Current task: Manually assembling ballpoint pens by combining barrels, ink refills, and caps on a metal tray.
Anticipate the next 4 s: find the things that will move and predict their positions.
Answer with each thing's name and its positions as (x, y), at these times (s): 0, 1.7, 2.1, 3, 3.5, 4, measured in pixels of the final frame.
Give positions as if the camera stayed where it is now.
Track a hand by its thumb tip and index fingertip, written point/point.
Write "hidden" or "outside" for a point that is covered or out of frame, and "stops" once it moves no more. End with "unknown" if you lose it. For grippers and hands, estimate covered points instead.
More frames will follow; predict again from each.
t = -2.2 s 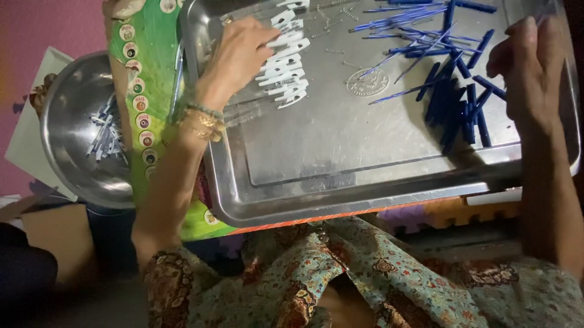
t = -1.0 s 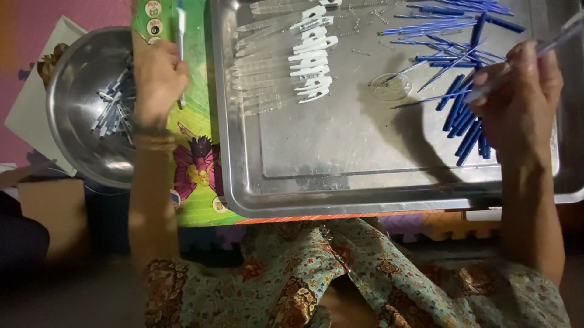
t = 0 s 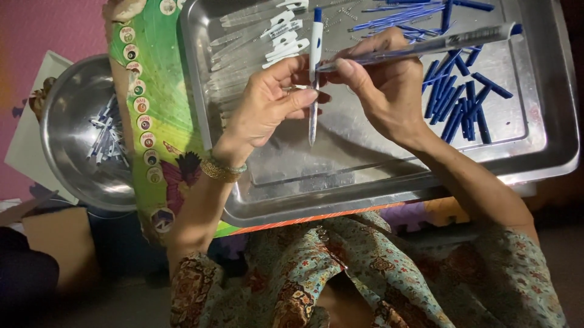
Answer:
blue and white ballpoint pen: (424, 46) hidden (449, 17) (473, 15) (484, 14) (480, 16)
blue and white ballpoint pen: (315, 77) (306, 85) (322, 51) (295, 43) hidden hidden
left hand: (313, 97)/(318, 62) (295, 93)/(305, 75) (308, 59)/(326, 39) (296, 37)/(294, 45) (201, 62)/(199, 37) (202, 106)/(202, 100)
right hand: (341, 70)/(354, 57) outside (434, 20)/(413, 26) outside/(420, 12) (473, 28)/(463, 42) (462, 32)/(454, 43)

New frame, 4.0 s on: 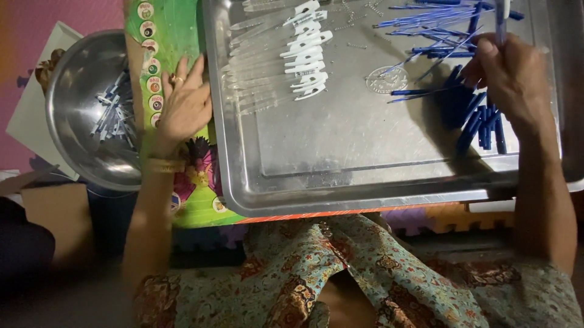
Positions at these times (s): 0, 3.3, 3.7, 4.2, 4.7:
blue and white ballpoint pen: (501, 27) hidden (457, 64) (445, 84) (429, 103)
blue and white ballpoint pen: hidden (250, 68) (318, 84) (331, 92) (328, 96)
left hand: (212, 96)/(213, 90) (253, 96)/(257, 73) (315, 106)/(325, 77) (327, 115)/(337, 84) (329, 114)/(331, 79)
right hand: (482, 42)/(472, 52) outside/(553, 36) (367, 92)/(381, 72) (355, 89)/(372, 78) (345, 87)/(357, 84)

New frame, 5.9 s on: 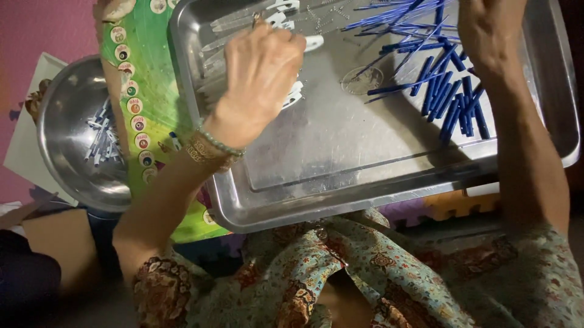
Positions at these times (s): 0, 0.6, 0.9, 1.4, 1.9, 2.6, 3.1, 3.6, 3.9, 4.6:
blue and white ballpoint pen: hidden hidden hidden outside (208, 66) (392, 36) (383, 60) (341, 150) (397, 16) hidden
blue and white ballpoint pen: (287, 47) (284, 50) (246, 45) (216, 56) hidden hidden hidden hidden hidden hidden
blue and white ballpoint pen: (176, 143) (176, 143) (176, 143) (176, 143) (160, 150) (249, 89) (279, 88) (280, 92) (292, 101) (292, 70)
left hand: (289, 43)/(290, 55) (280, 39)/(288, 36) (241, 69)/(250, 49) (180, 141)/(166, 123) (180, 141)/(176, 141) (271, 96)/(269, 67) (295, 103)/(293, 71) (302, 98)/(293, 76) (300, 112)/(307, 89) (292, 71)/(303, 66)

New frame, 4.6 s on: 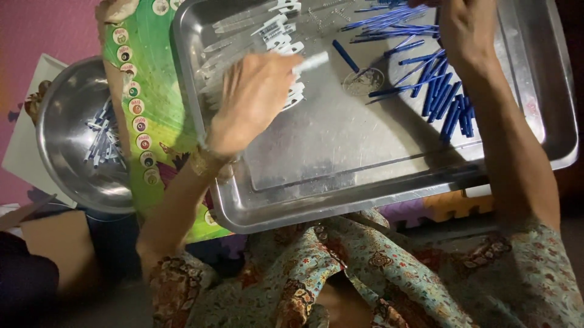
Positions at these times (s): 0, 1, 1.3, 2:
blue and white ballpoint pen: (287, 71) (277, 18) (242, 51) hidden
left hand: (290, 72)/(301, 66) (289, 18)/(292, 16) (244, 51)/(257, 31) (296, 53)/(298, 47)

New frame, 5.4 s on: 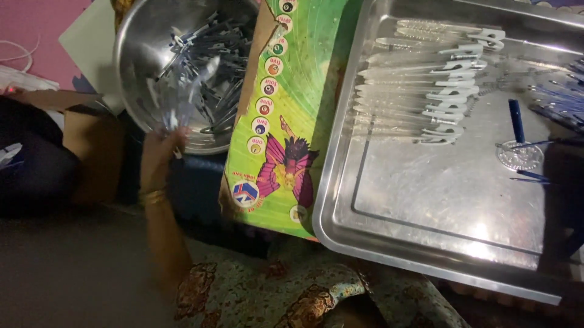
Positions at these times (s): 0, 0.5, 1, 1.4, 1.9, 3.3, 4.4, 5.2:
blue and white ballpoint pen: hidden hidden hidden (435, 208) (461, 177) outside hidden outside
bunch of ballpoint pens: (181, 102) (262, 92) (311, 136) (361, 171) stops
blue and white ballpoint pen: hidden hidden (258, 101) (417, 176) (489, 164) (451, 177) (434, 188) (478, 86)
left hand: (185, 132)/(182, 142) (263, 116)/(243, 99) (284, 120)/(284, 104) (425, 190)/(448, 162) (468, 186)/(503, 167) (444, 190)/(465, 162) (441, 196)/(463, 178) (501, 100)/(502, 102)

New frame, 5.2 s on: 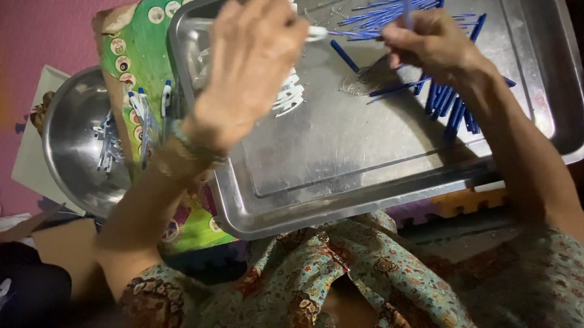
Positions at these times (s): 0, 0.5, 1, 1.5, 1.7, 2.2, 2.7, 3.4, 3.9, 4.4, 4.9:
blue and white ballpoint pen: (407, 14) (400, 16) (394, 18) (425, 18) (438, 19) (478, 20) (323, 45) (365, 14) (393, 58) (390, 65) (403, 50)
blue and white ballpoint pen: (265, 29) (242, 44) hidden hidden hidden hidden hidden hidden hidden hidden hidden
blue and white ballpoint pen: (146, 132) (146, 132) (146, 132) (141, 119) (139, 114) (134, 121) (254, 105) (302, 98) (295, 95) (294, 95) (299, 100)
blue pen plunger tube: (388, 50) (345, 56) stops
left hand: (291, 29)/(291, 30) (237, 41)/(251, 36) (332, 64)/(336, 65) (179, 76)/(158, 50) (143, 114)/(146, 121) (143, 95)/(142, 94) (269, 118)/(254, 118) (313, 110)/(307, 75) (307, 107)/(307, 80) (306, 109)/(303, 84) (308, 111)/(312, 88)
right hand: (388, 34)/(390, 43) (421, 7)/(421, 8) (397, 33)/(403, 30) outside outside/(471, 1) outside/(452, 9) (313, 39)/(292, 70) (345, 40)/(316, 49) (319, 93)/(321, 78) (311, 90)/(319, 78) (335, 66)/(334, 67)

